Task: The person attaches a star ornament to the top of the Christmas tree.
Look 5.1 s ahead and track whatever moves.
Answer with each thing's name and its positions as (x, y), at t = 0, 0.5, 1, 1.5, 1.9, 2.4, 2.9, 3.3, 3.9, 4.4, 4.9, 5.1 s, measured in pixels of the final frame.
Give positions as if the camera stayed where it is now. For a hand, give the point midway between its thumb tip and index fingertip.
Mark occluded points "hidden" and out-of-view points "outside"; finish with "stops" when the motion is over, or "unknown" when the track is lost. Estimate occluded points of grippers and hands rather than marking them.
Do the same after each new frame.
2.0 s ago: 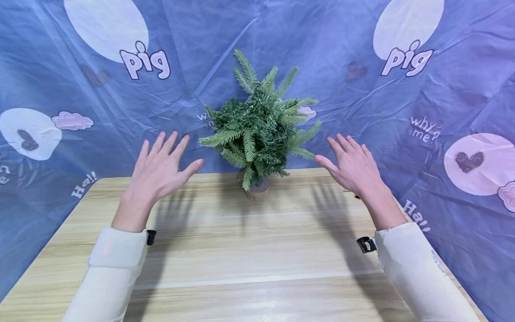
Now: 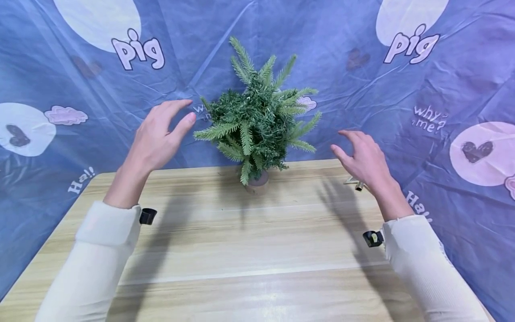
left hand: (196, 106) (212, 99) (227, 96) (241, 93) (248, 98) (255, 102) (253, 107) (253, 109) unknown
right hand: (342, 138) (346, 143) (349, 146) (353, 148) (358, 152) (363, 161) (366, 167) (374, 171) (380, 180) (380, 182) (381, 182) (382, 178)

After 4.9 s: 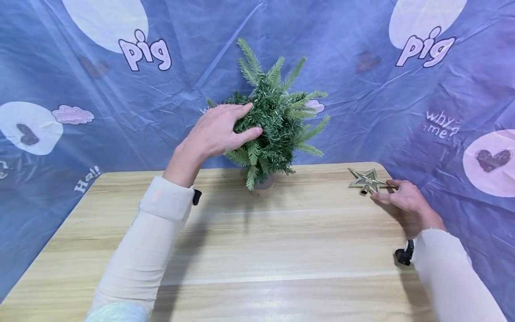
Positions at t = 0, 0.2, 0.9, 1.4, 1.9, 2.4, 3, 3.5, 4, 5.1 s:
gold star tree topper: (365, 181) (365, 177) (364, 172) (362, 166) (357, 157) (355, 150) (355, 138) (357, 124) (355, 119) (350, 97)
right hand: (390, 188) (390, 185) (389, 178) (385, 172) (380, 163) (380, 155) (378, 144) (381, 133) (381, 126) (376, 104)

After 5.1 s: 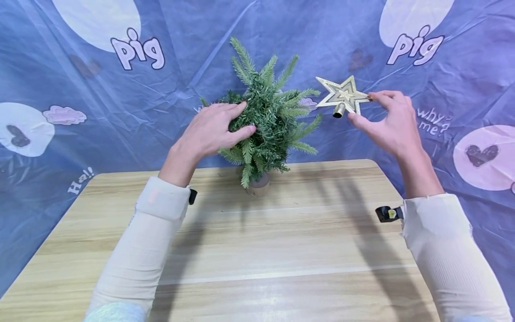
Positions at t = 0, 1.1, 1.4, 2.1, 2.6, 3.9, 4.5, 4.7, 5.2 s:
gold star tree topper: (342, 95) (340, 83) (337, 79) (328, 68) (315, 65) (294, 60) (285, 56) (283, 54) (278, 50)
right hand: (368, 102) (364, 90) (361, 88) (349, 77) (338, 74) (315, 67) (305, 62) (303, 60) (297, 58)

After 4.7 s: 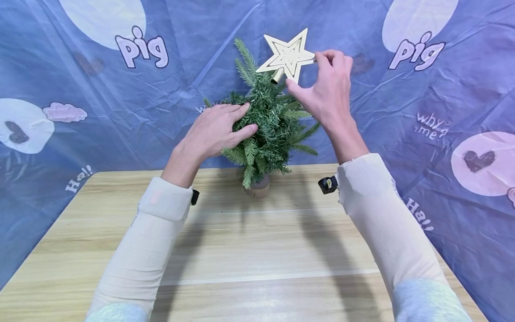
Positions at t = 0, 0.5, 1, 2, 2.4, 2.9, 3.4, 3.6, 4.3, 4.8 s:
gold star tree topper: (286, 56) (282, 52) (279, 46) (272, 49) (270, 50) (266, 53) (264, 55) (261, 54) stops
right hand: (307, 63) (300, 61) (297, 57) (292, 62) (292, 64) (289, 67) (288, 66) (287, 65) (284, 60) (284, 59)

